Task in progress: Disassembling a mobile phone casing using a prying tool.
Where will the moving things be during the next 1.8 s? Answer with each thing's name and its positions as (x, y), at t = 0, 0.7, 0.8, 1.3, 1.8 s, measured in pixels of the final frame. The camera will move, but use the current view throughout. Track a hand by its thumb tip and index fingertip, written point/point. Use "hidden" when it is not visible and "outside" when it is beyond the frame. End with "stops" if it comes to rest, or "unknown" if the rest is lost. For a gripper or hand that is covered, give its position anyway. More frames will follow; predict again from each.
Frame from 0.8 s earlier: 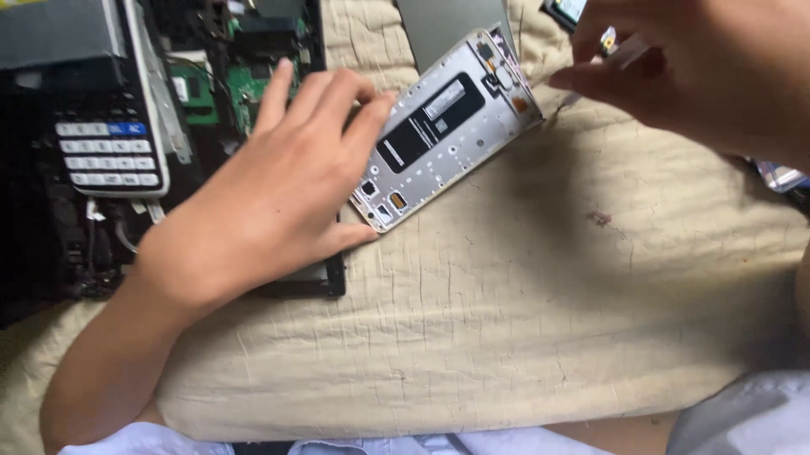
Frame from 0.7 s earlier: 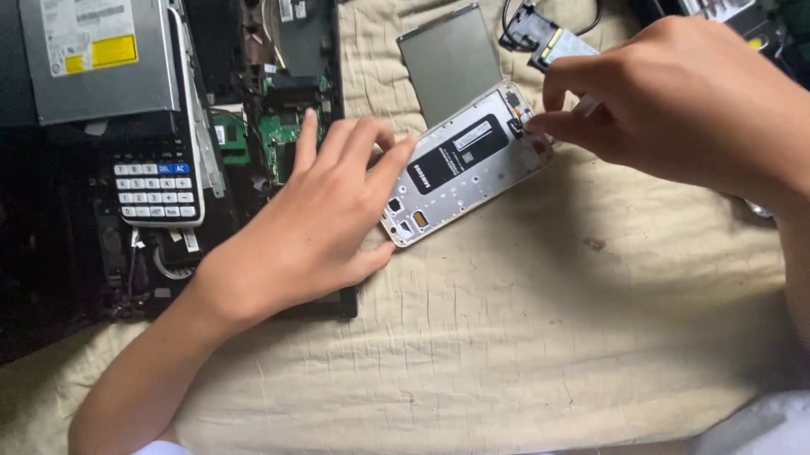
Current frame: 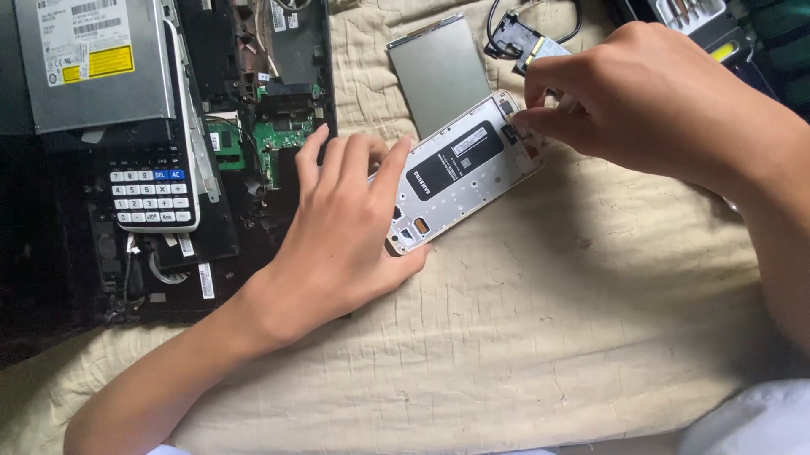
opened Samsung phone with silver frame: (458, 173) (439, 179) (446, 180) (461, 154) (464, 143)
thin metal prying tool: (570, 105) (565, 99) (568, 98) (589, 81) (596, 77)
left hand: (433, 247)/(409, 143) (402, 244)/(369, 165) (406, 242)/(384, 158) (456, 213)/(394, 145) (450, 201)/(401, 131)
right hand: (529, 126)/(551, 127) (525, 111)/(544, 98) (528, 111)/(545, 99) (537, 101)/(556, 94) (539, 94)/(556, 85)

